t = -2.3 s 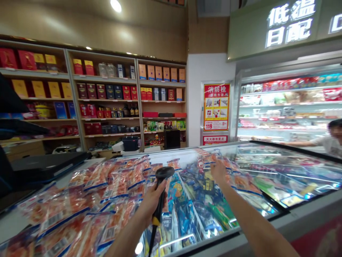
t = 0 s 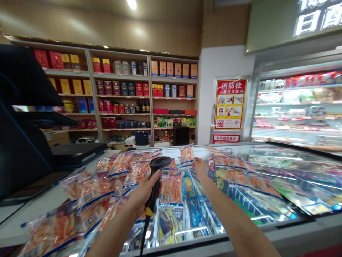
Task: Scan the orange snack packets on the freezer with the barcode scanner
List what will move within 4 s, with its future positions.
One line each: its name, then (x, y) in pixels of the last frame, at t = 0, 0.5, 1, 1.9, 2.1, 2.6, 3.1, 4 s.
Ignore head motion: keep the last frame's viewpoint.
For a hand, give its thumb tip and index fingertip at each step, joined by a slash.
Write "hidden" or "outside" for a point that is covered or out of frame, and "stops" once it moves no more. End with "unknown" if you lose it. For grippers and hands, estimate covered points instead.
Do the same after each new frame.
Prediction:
black and yellow barcode scanner: (156, 179) (156, 181) (181, 189) (171, 187) (172, 190) (173, 191) (167, 182) (174, 178)
orange snack packet: (186, 154) (179, 159) (182, 158) stops
orange snack packet: (237, 177) (237, 177) (244, 180) (208, 163) (200, 158) (199, 157) (198, 177) (196, 178)
left hand: (161, 171)/(161, 180) (162, 173)/(162, 182) (189, 181)/(187, 190) (176, 180)/(175, 188) (177, 182)/(176, 193) (179, 183)/(177, 193) (173, 174)/(172, 182) (179, 171)/(178, 181)
right hand: (194, 160)/(193, 158) (189, 162)/(190, 161) (229, 175)/(230, 171) (216, 165)/(215, 166) (208, 160)/(207, 161) (206, 159)/(205, 160) (207, 176)/(205, 178) unknown

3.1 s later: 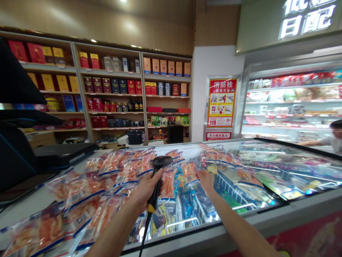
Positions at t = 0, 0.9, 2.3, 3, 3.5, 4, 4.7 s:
black and yellow barcode scanner: (157, 178) (165, 174) (137, 179) (164, 182) (187, 183) (168, 179) (154, 186)
orange snack packet: (248, 177) (248, 177) (248, 177) (248, 177) (246, 176) (220, 169) (182, 157)
left hand: (163, 170)/(162, 178) (170, 168)/(169, 177) (144, 170)/(145, 179) (170, 173)/(169, 182) (193, 175)/(190, 184) (174, 172)/(173, 181) (161, 177)/(159, 187)

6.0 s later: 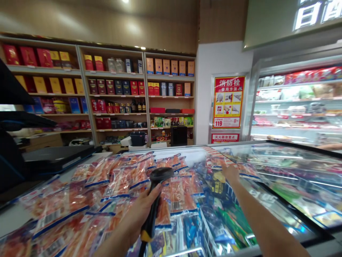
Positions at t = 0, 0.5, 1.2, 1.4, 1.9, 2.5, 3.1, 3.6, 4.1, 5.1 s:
black and yellow barcode scanner: (156, 194) (153, 194) (144, 198) (139, 206) (131, 219) (124, 202) (156, 201) (152, 202) (125, 208) (108, 207)
orange snack packet: (217, 163) (220, 161) (181, 156) (183, 155) (187, 156) (180, 165) stops
orange snack packet: (246, 170) (246, 170) (246, 170) (246, 170) (246, 170) (246, 170) (249, 170) (242, 166) (184, 151) (162, 165)
left hand: (162, 185)/(162, 197) (160, 185)/(160, 195) (153, 185)/(152, 196) (148, 192)/(147, 203) (140, 206)/(142, 217) (135, 189)/(135, 200) (163, 193)/(162, 204) (160, 193)/(158, 201) (133, 196)/(135, 207) (119, 192)/(121, 205)
right hand: (222, 164)/(227, 168) (223, 166)/(223, 168) (192, 165)/(191, 166) (193, 165)/(192, 166) (197, 166)/(196, 166) (192, 169)/(190, 167) (252, 174)/(258, 175) (239, 173)/(240, 175) (190, 164)/(190, 163) (169, 171)/(171, 170)

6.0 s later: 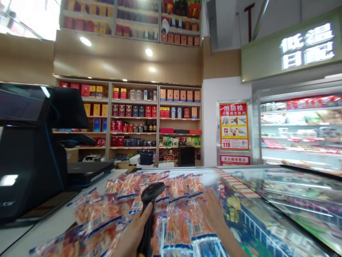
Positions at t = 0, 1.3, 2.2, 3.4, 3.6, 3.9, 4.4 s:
black and yellow barcode scanner: (149, 211) (169, 197) (171, 213) (185, 212) (181, 214) (172, 218) (175, 216)
orange snack packet: (209, 205) (209, 205) (209, 205) (209, 205) (209, 205) (207, 198) (208, 175)
orange snack packet: (194, 185) (194, 186) (202, 175) (253, 195) (259, 199) stops
left hand: (155, 203)/(155, 215) (170, 190)/(173, 197) (172, 201)/(179, 211) (190, 206)/(191, 215) (186, 207)/(187, 216) (179, 210)/(179, 220) (181, 207)/(183, 213)
right hand: (200, 201)/(201, 189) (200, 183)/(201, 189) (208, 177)/(206, 176) (253, 193)/(255, 193) (223, 190)/(224, 193) (213, 194)/(212, 199) (215, 175)/(215, 175)

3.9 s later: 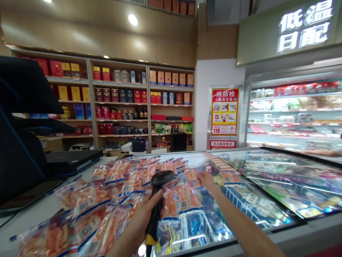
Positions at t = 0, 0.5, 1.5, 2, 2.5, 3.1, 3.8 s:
black and yellow barcode scanner: (157, 198) (160, 196) (176, 194) (168, 191) (156, 202) (150, 212) (163, 209)
orange snack packet: (193, 178) (196, 158) (205, 159) (220, 174) (227, 175) stops
orange snack packet: (187, 198) (187, 198) (187, 198) (187, 198) (187, 198) (194, 173) (199, 164)
left hand: (164, 191)/(164, 199) (165, 188)/(168, 193) (181, 186)/(182, 192) (174, 185)/(174, 192) (163, 194)/(163, 201) (156, 204)/(158, 211) (168, 199)/(169, 210)
right hand: (199, 174)/(198, 178) (202, 158)/(202, 157) (211, 160)/(211, 160) (223, 172)/(224, 174) unknown

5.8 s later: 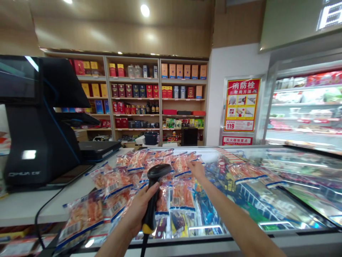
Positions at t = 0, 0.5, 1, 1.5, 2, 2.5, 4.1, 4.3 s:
black and yellow barcode scanner: (153, 190) (161, 191) (170, 189) (171, 186) (174, 181) (164, 186) (172, 194) (172, 191)
orange snack packet: hidden hidden hidden (186, 161) (186, 161) (186, 161) (212, 159) (218, 166)
orange snack packet: (182, 166) (191, 154) (196, 153) (205, 154) (227, 166) (236, 165) stops
left hand: (160, 184)/(161, 191) (167, 184)/(168, 190) (175, 183)/(176, 189) (176, 181)/(177, 187) (179, 177)/(180, 183) (168, 181)/(169, 187) (177, 190)/(177, 199) (176, 186)/(177, 192)
right hand: (188, 162)/(188, 166) (200, 157)/(198, 157) (203, 156)/(202, 157) (212, 157)/(210, 157) (233, 168)/(232, 169) (204, 174)/(208, 183) (218, 150)/(217, 151) (222, 156)/(221, 158)

